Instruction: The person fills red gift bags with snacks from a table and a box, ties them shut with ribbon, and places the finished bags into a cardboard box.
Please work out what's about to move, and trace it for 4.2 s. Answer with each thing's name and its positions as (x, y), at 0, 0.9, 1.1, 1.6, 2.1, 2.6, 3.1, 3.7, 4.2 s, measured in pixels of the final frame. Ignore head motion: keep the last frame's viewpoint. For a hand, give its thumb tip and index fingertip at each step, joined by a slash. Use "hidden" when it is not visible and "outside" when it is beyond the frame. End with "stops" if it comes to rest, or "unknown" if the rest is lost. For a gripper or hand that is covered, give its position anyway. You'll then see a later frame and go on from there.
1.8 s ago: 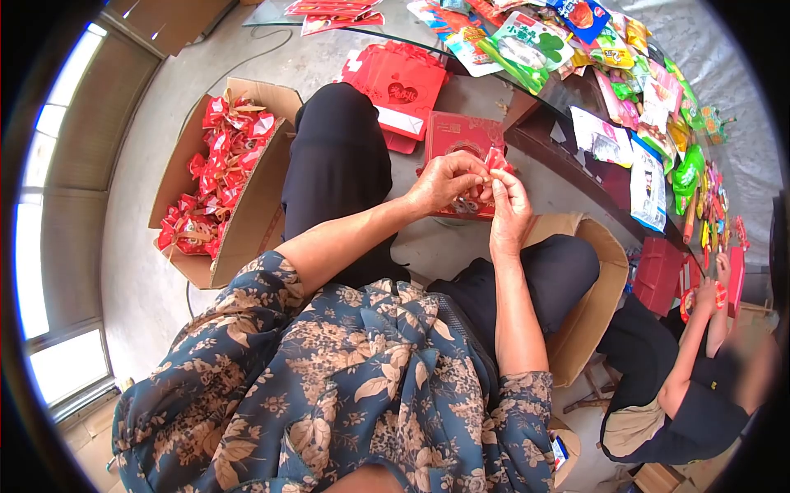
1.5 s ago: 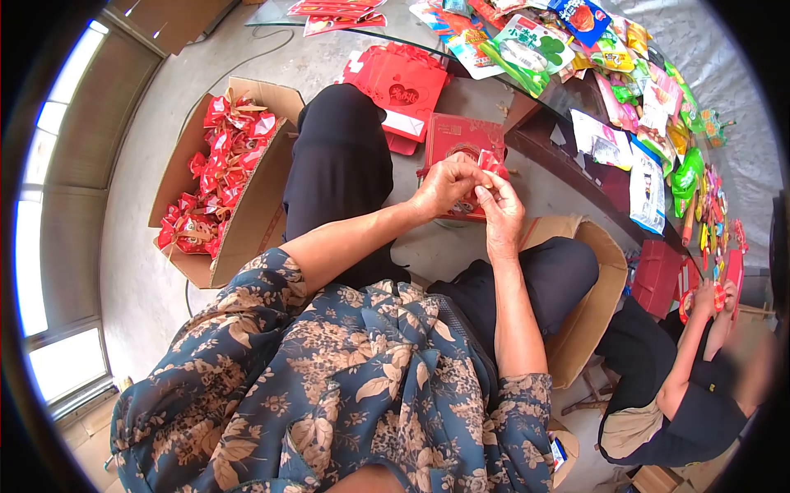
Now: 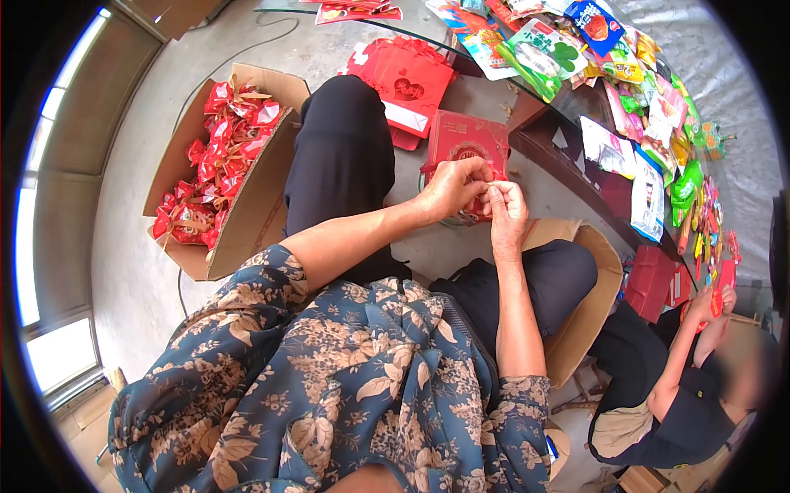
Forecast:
filled red gift bag with gold ribbon: (479, 201) (479, 206) (477, 208) (486, 196) (485, 199) (471, 201) (478, 185) stops
left hand: (485, 188)/(484, 182) (484, 192)/(487, 187) (486, 192)/(490, 187) (490, 190)/(495, 182) (489, 188)/(487, 183) (492, 177)/(488, 182) (495, 175)/(492, 176) (479, 163)/(477, 160) (474, 159)/(472, 158)
right hand: (490, 188)/(491, 185) (505, 187)/(505, 188) (508, 186)/(505, 184) (506, 188)/(507, 188) (497, 192)/(505, 190) (501, 182)/(506, 183) (499, 185)/(503, 183) (498, 192)/(502, 191) (521, 195)/(521, 195)

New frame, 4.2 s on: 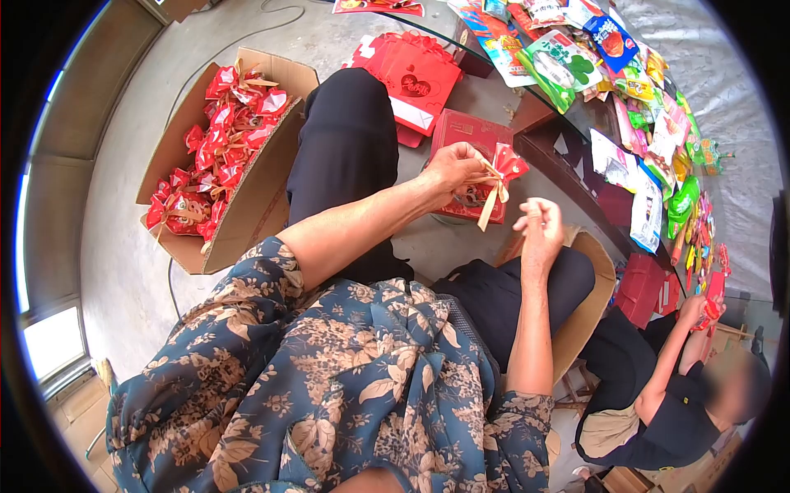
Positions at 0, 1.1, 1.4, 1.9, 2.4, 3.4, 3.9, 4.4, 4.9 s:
filled red gift bag with gold ribbon: (484, 184) (484, 191) (491, 190) (483, 148) (157, 154) (189, 201) hidden hidden hidden
flat red printed gift bag: hidden hidden outside outside outside outside outside outside (469, 127)
left hand: (484, 162)/(481, 162) (477, 158)/(475, 159) (486, 164)/(481, 162) (451, 152)/(452, 121) (153, 142)/(146, 136) (170, 186)/(150, 182) outside outside (480, 181)/(489, 170)
right hand: (529, 202)/(528, 202) (503, 200)/(499, 205) (512, 197)/(506, 201) (554, 177)/(542, 178) (532, 174)/(523, 178) (528, 192)/(519, 195) (517, 199)/(510, 204) (514, 205)/(507, 211) (525, 148)/(486, 137)

